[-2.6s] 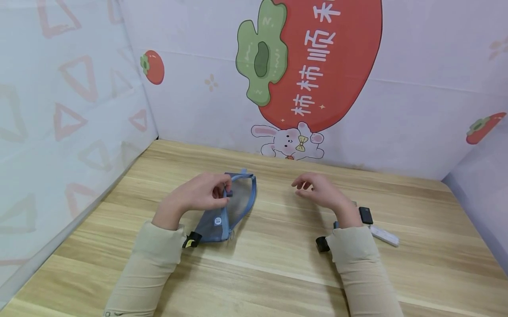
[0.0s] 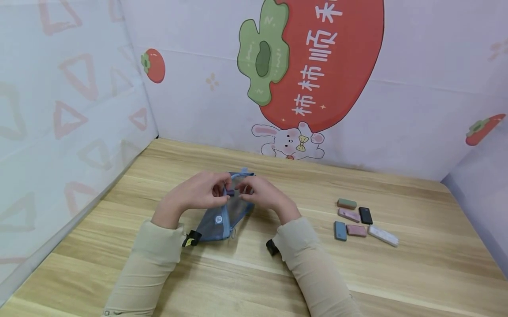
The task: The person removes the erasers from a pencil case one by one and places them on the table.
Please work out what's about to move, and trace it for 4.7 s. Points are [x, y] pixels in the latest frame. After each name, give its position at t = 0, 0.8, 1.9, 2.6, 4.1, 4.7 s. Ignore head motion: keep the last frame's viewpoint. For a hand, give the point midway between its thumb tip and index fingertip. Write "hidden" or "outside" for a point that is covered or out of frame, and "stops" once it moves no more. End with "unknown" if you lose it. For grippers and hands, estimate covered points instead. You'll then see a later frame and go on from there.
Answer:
right hand: [237, 194] [230, 195] [226, 198] [229, 201] [231, 202] [237, 203]

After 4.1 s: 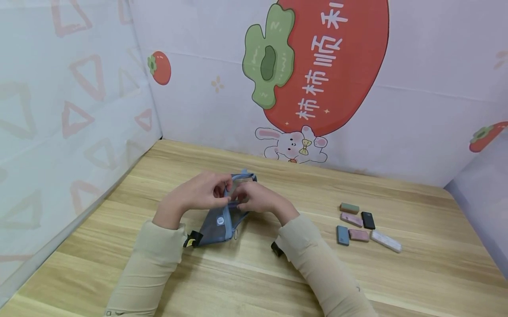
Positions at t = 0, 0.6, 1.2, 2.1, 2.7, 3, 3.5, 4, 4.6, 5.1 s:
purple eraser: [233, 203] [237, 205] [242, 205] [251, 203] [258, 201] [262, 198] [270, 195] [279, 192] [294, 188] [305, 186]
left hand: [228, 198] [227, 197] [228, 198] [229, 199] [231, 200] [233, 202] [235, 204] [235, 206] [238, 208] [240, 210]
right hand: [235, 205] [240, 205] [247, 206] [255, 205] [262, 201] [266, 200] [273, 197] [283, 194] [299, 190] [311, 187]

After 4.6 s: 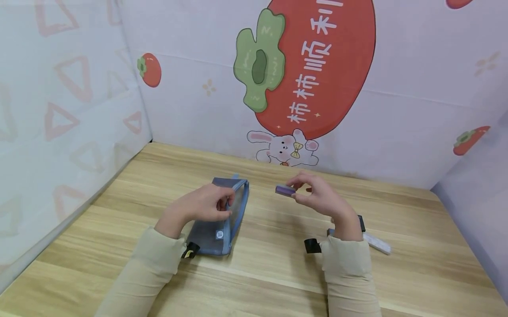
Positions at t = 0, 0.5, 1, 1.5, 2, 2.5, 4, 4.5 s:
purple eraser: [285, 190] [296, 188] [306, 186] [320, 188] [337, 193] [354, 200] [377, 226] [375, 228]
left hand: [229, 212] [231, 214] [233, 215] [233, 215] [235, 217] [236, 220] stops
right hand: [290, 193] [302, 189] [312, 187] [326, 190] [343, 195] [361, 203] [384, 229] [382, 233]

